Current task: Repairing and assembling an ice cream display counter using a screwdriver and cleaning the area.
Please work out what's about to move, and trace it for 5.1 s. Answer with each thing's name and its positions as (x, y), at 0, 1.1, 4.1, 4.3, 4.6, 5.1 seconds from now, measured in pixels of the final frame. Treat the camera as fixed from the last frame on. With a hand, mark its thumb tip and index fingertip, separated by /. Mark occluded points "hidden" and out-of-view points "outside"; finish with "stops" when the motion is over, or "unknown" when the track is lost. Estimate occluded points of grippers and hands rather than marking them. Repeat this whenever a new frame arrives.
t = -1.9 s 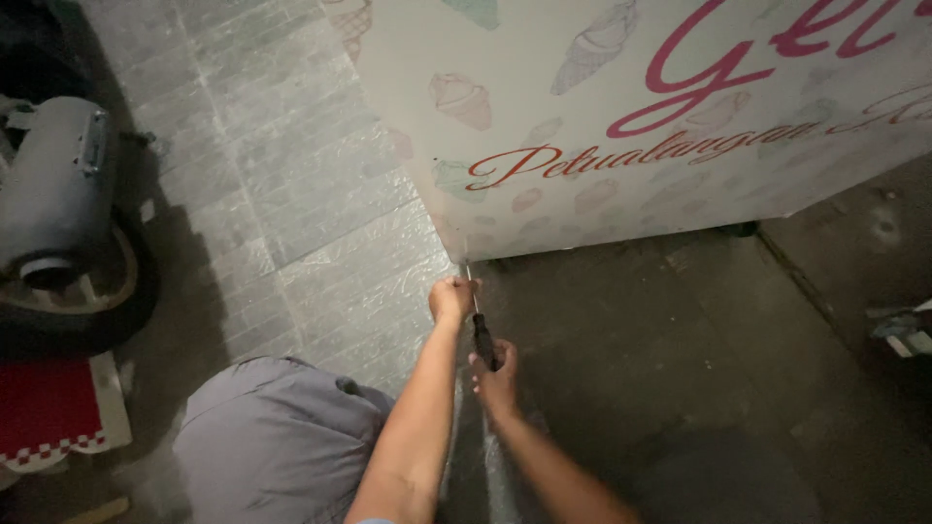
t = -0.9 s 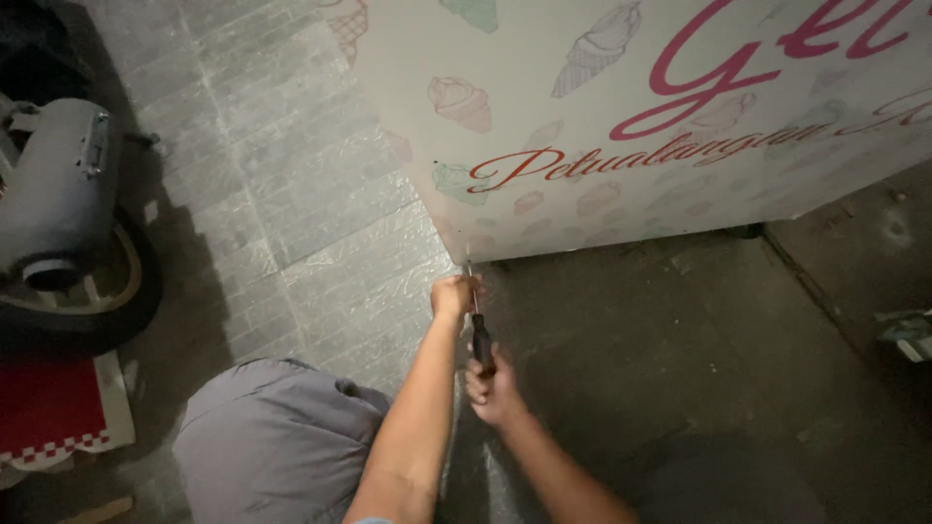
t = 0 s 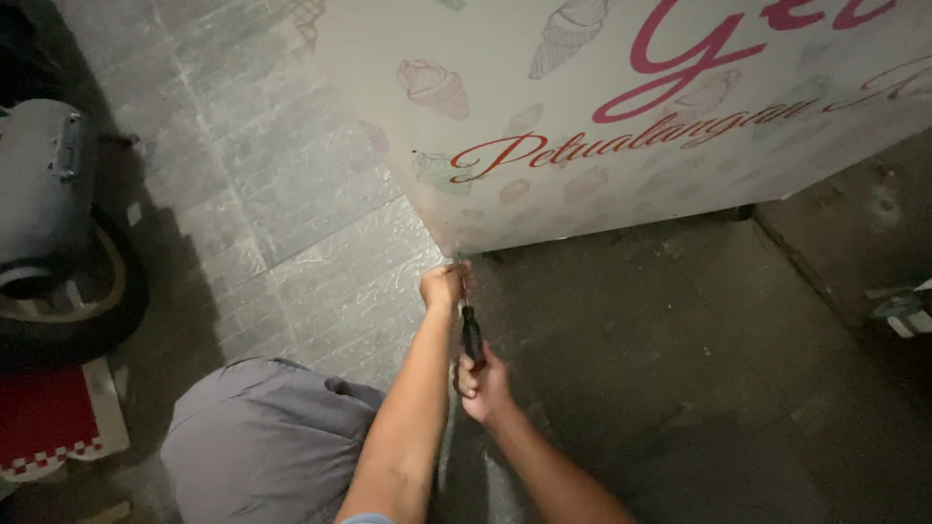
left hand: (465, 270)/(467, 269) (447, 264)/(454, 258) unknown
right hand: (491, 340)/(472, 364) (473, 333)/(473, 345) unknown

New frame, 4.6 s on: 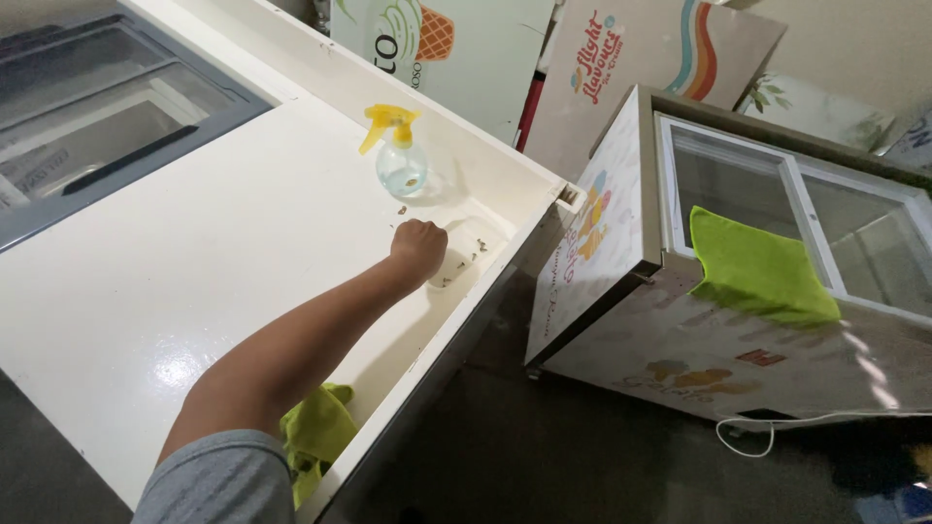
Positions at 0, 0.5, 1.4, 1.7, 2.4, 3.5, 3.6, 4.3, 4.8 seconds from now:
black and red screwdriver: hidden (616, 502) outside outside outside outside outside outside outside
small metal screw: hidden (518, 344) outside outside outside outside outside outside outside
left hand: (428, 254)/(424, 252) (502, 335)/(517, 342) outside outside outside outside outside outside outside

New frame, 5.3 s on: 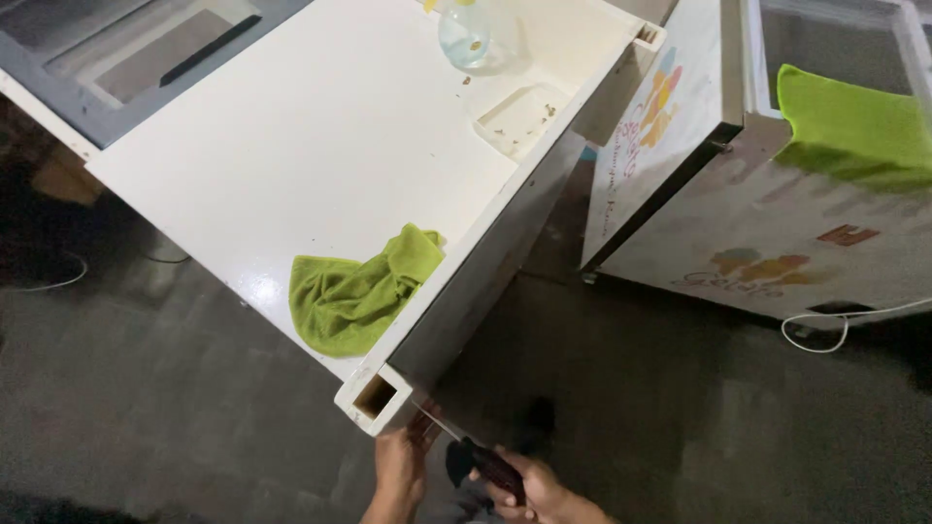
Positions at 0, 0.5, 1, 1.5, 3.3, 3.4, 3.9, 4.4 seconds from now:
right hand: (504, 447)/(477, 479) (508, 440)/(488, 480) (508, 447)/(497, 486) (507, 455)/(482, 490) (504, 454)/(488, 495) (500, 465)/(488, 481) (495, 472)/(483, 482) (489, 472)/(476, 471)

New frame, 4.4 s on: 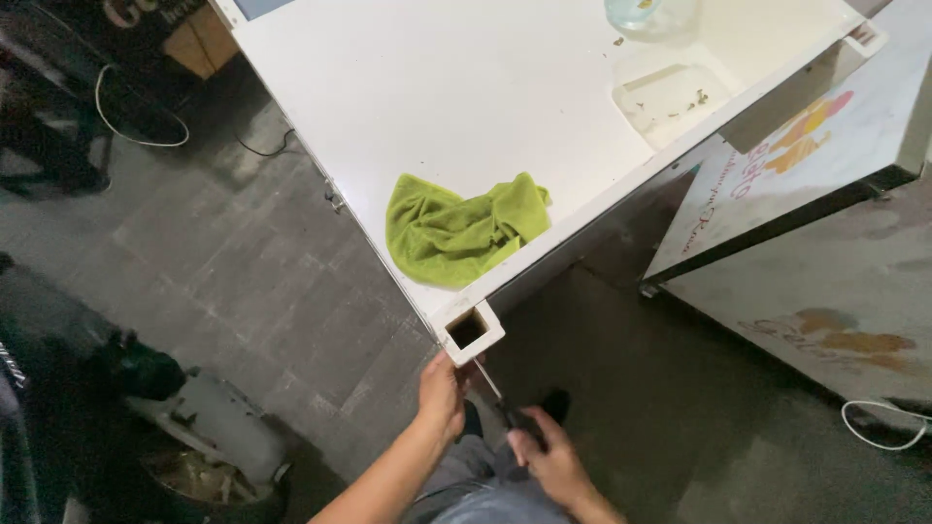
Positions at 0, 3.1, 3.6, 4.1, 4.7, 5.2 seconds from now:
black and red screwdriver: (504, 405) hidden hidden (705, 355) (703, 409) (693, 516)
small metal screw: hidden hidden hidden hidden (601, 374) (599, 466)
left hand: (458, 352)/(470, 344) (622, 87)/(628, 82) (625, 85)/(624, 85) (696, 48)/(696, 40) (593, 365)/(604, 375) (588, 463)/(596, 470)

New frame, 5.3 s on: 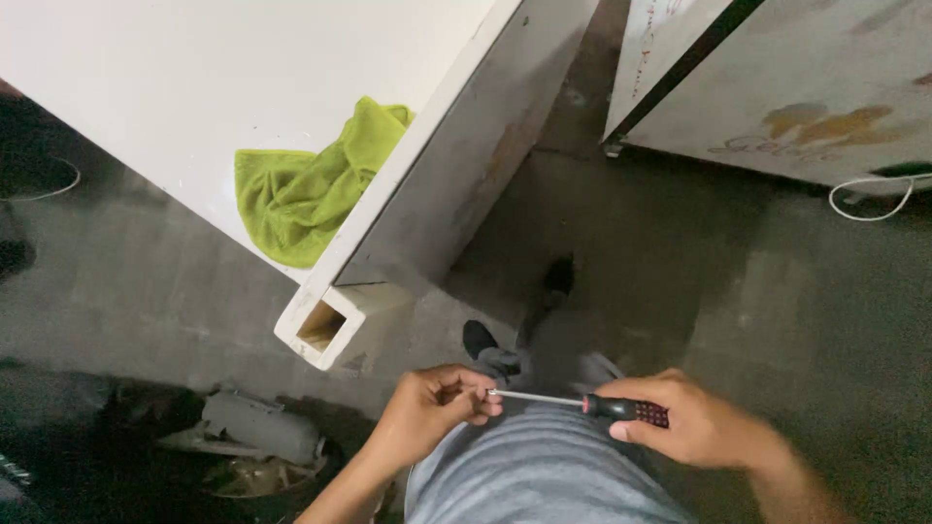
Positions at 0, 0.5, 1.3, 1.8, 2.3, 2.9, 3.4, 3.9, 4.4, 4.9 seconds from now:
black and red screwdriver: (585, 403) (568, 366) (497, 250) (497, 249) (497, 247) (496, 244) (491, 245) stops
small metal screw: (491, 392) (508, 337) (469, 230) (470, 229) (472, 227) (469, 228) (466, 226) stops
left hand: (479, 392)/(491, 392) (497, 331)/(506, 330) (467, 228)/(465, 227) (469, 229)/(468, 225) stops
right hand: (615, 433)/(589, 402) (586, 381)/(575, 371) (508, 261)/(505, 256) (507, 261)/(505, 259) (504, 258)/(503, 255) (505, 240)/(504, 251) (500, 252)/(501, 254) (500, 255)/(503, 250) (505, 246)/(504, 254) (502, 246)/(499, 252)

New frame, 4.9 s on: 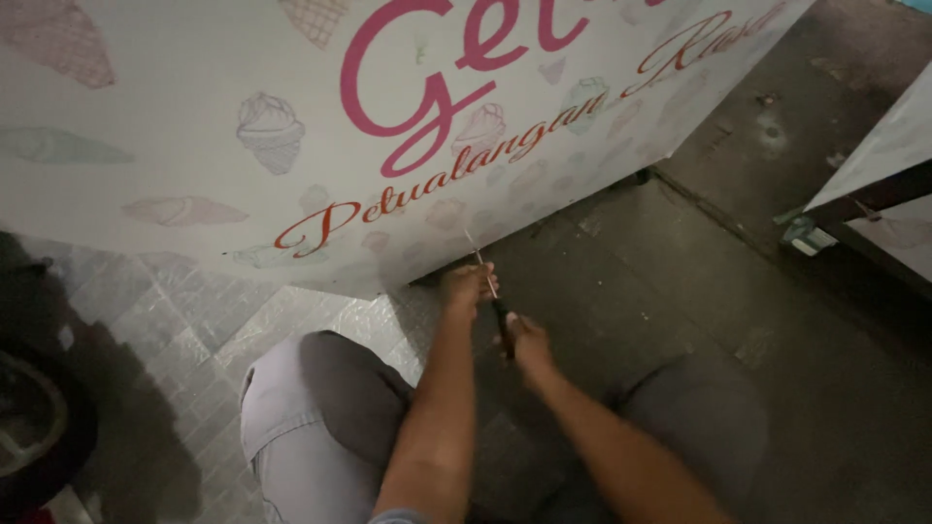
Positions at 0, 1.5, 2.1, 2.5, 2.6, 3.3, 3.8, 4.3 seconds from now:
left hand: (489, 265)/(487, 270) (478, 255)/(479, 262) (476, 255)/(477, 262) (476, 253)/(474, 259) (472, 253)/(470, 259) (459, 261)/(463, 255) (450, 256)/(451, 258) (462, 257)/(462, 255)
right hand: (515, 316)/(507, 324) (507, 325)/(511, 327) (504, 316)/(501, 331) (496, 319)/(497, 322) (506, 311)/(497, 329) (487, 322)/(500, 319) (480, 320)/(488, 316) (498, 301)/(493, 317)

